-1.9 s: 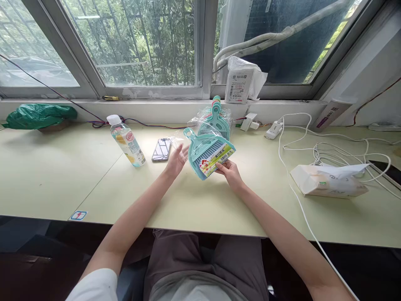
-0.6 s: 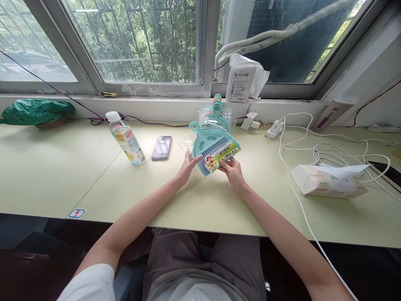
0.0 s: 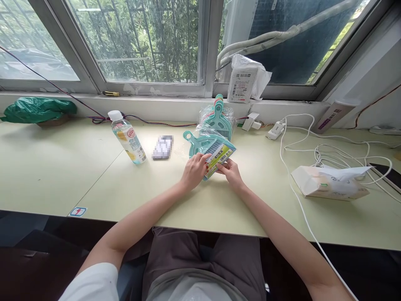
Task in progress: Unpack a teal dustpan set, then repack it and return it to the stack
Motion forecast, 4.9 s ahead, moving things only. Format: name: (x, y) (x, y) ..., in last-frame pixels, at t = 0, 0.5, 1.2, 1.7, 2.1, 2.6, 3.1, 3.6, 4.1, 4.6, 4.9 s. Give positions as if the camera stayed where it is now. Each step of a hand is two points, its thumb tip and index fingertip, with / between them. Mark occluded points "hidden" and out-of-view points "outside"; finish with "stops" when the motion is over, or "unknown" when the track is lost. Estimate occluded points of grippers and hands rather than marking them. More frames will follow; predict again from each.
teal dustpan and brush set in plastic wrap: (209, 150) (204, 154) (199, 161) (199, 161) (198, 161) (198, 162) stops
left hand: (205, 165)/(210, 156) (205, 166)/(209, 163) (203, 167)/(207, 154) (206, 165)/(211, 158) (206, 164)/(212, 156) (204, 165)/(209, 155) (203, 165)/(207, 155) (201, 164)/(208, 155) (204, 163)/(209, 154) (203, 160)/(204, 158) (205, 159)/(202, 161)
right hand: (216, 163)/(217, 159) (214, 166)/(213, 161) (209, 171)/(208, 165) (209, 171)/(208, 164) (209, 171)/(208, 166) stops

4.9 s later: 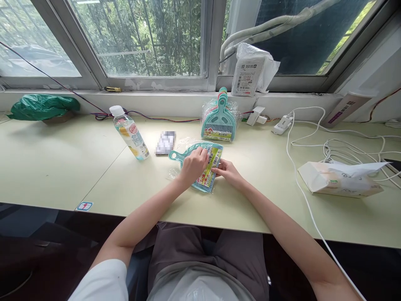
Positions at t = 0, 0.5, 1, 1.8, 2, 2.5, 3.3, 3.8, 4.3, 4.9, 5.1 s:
teal dustpan and brush set in plastic wrap: (199, 161) (199, 161) (209, 151) (218, 144) (219, 143) (209, 149) (219, 143) (220, 142) (220, 143) (218, 144) (215, 143)
left hand: (208, 155)/(205, 157) (210, 156)/(206, 159) (208, 154)/(205, 142) (212, 155)/(218, 153) (213, 158)/(221, 155) (188, 142)/(207, 143) (191, 142)/(214, 145) (218, 165)/(224, 156) (215, 158)/(217, 151) (211, 158)/(212, 153) (209, 158)/(210, 151)
right hand: (211, 169)/(208, 163) (211, 169)/(209, 163) (217, 162)/(217, 157) (226, 156)/(226, 151) (226, 156)/(226, 151) (220, 160)/(219, 156) (225, 156)/(226, 152) (226, 156)/(225, 152) (226, 155)/(227, 152) (222, 155)/(223, 154) (224, 152)/(222, 155)

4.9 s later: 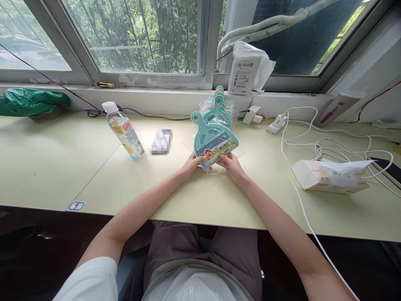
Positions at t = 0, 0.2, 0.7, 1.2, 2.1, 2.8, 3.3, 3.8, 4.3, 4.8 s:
teal dustpan and brush set in plastic wrap: (214, 142) (211, 142) (201, 137) (209, 147) (212, 147) (218, 145) (215, 141) (214, 127) (214, 120) (214, 122)
left hand: (207, 157)/(208, 151) (205, 156)/(206, 150) (193, 148)/(197, 144) (199, 155)/(207, 154) (202, 162)/(210, 161) (209, 164)/(208, 152) (200, 153)/(198, 149) (199, 141)/(197, 137) (199, 135)/(198, 131) (199, 133)/(198, 133)
right hand: (218, 153)/(219, 152) (220, 151)/(218, 154) (229, 152)/(226, 145) (228, 151)/(224, 151) (227, 151)/(230, 141) (232, 150)/(235, 143) (226, 152)/(233, 149) (226, 141)/(227, 140) (227, 136)/(229, 130) (227, 133)/(231, 127)

